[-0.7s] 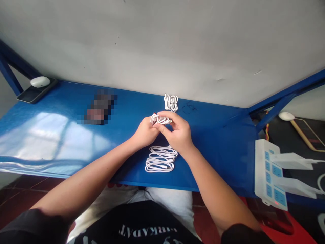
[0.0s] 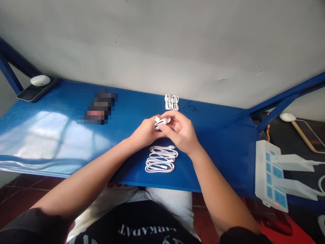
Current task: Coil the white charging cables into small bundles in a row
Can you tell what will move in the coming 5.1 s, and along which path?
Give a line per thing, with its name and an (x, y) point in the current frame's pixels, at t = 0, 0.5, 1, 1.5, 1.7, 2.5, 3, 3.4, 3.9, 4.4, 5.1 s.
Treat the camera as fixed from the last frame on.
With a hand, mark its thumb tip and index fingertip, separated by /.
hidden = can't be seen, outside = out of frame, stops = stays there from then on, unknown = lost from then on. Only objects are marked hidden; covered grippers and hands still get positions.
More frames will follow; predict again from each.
white charging cable: (161, 122) (169, 117) (172, 115) (169, 114) (168, 115) (165, 118) (168, 114) (165, 118) (168, 118) (168, 118) (156, 113)
left hand: (172, 135)/(167, 126) (165, 120)/(168, 114) (168, 129)/(168, 118) (165, 122)/(164, 114) (165, 122)/(164, 115) (162, 122)/(162, 116) (164, 121)/(167, 116) (165, 128)/(166, 126) (167, 124)/(165, 129) (168, 123)/(164, 131) (160, 116)/(160, 117)
right hand: (160, 126)/(160, 120) (170, 115)/(174, 114) (171, 115)/(178, 111) (166, 117)/(176, 118) (167, 121)/(174, 119) (164, 126)/(168, 125) (167, 118)/(172, 117) (166, 113)/(170, 116) (164, 115)/(169, 106) (168, 114)/(169, 110) (185, 109)/(183, 110)

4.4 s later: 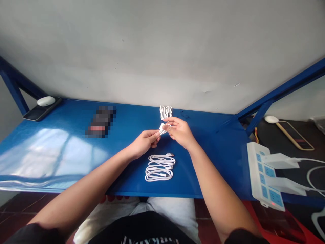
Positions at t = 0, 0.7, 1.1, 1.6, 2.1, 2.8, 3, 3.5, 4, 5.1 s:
white charging cable: (164, 128) (153, 124) (156, 123) (156, 122) (157, 124) (157, 123) (158, 124) (159, 124) (158, 124) (163, 131)
small black twist tie: hidden (179, 119) (157, 127) (156, 126) (155, 129) (155, 128) (156, 128) (160, 128) (160, 128) hidden
left hand: (163, 133)/(160, 140) (156, 127)/(157, 127) (158, 130)/(158, 130) (158, 124)/(159, 129) (156, 123)/(154, 122) (157, 126)/(157, 127) (158, 126)/(158, 127) (161, 128)/(162, 128) (159, 129)/(160, 128) (161, 132)/(164, 130)
right hand: (163, 125)/(164, 121) (178, 118)/(177, 120) (157, 126)/(156, 128) (158, 126)/(157, 129) (156, 129)/(157, 134) (155, 127)/(156, 128) (156, 128)/(158, 127) (159, 127)/(166, 124) (160, 126)/(170, 123) (161, 127)/(162, 132)

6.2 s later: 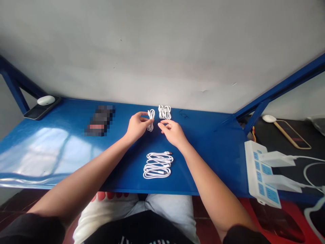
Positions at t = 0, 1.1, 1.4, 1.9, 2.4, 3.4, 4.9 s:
white charging cable: (151, 119) (155, 112) stops
white charging cable: (159, 158) (158, 144) (160, 145) (158, 129) (159, 132) (155, 128) (154, 127)
left hand: (155, 120)/(150, 115) (159, 150)/(159, 135) (156, 145)/(159, 147) (157, 131)/(153, 129) (159, 134)/(152, 131) (157, 131)/(147, 127) (158, 131)/(147, 131)
right hand: (158, 124)/(159, 125) (158, 138)/(155, 138) (170, 144)/(160, 143) (165, 126)/(162, 127) (157, 129)/(161, 127) (158, 130)/(160, 125) (159, 133)/(159, 135)

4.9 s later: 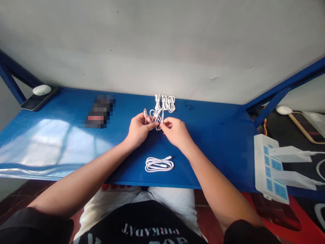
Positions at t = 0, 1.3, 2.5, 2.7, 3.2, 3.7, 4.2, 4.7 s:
white charging cable: (157, 119) (160, 122) (158, 116) (158, 116) (157, 116) (159, 119) (162, 122) (164, 123)
left hand: (161, 123)/(149, 123) (160, 126)/(149, 124) (158, 121)/(145, 120) (158, 121)/(145, 119) (157, 120)/(143, 119) (161, 124)/(147, 124) (163, 128)/(152, 128) (162, 130)/(154, 130)
right hand: (162, 125)/(161, 128) (169, 114)/(172, 119) (170, 114)/(176, 113) (172, 114)/(177, 113) (166, 118)/(170, 115) (161, 120)/(168, 112) (162, 121)/(166, 117) (166, 118)/(169, 118)

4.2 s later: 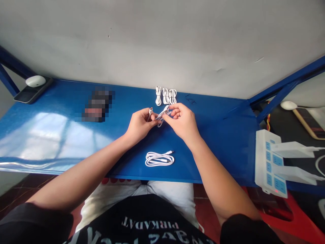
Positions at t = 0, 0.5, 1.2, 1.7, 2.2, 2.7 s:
white charging cable: (162, 116) (165, 117) (166, 114) (164, 117) (198, 122) (242, 129)
left hand: (164, 122)/(152, 122) (163, 124)/(154, 124) (159, 125)/(150, 123) (150, 114)/(143, 115) (94, 92)/(94, 98) (188, 131)/(193, 130)
right hand: (163, 115)/(167, 111) (167, 111)/(170, 112) (181, 100)/(184, 103) (190, 110)/(189, 110) unknown

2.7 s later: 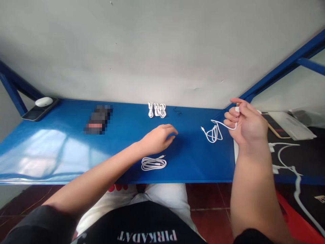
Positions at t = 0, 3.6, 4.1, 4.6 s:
white charging cable: (214, 132) (162, 119) (163, 129) (166, 135)
right hand: (237, 104)/(232, 101) (280, 112)/(280, 113) (266, 109)/(271, 112) (212, 130)/(214, 129)

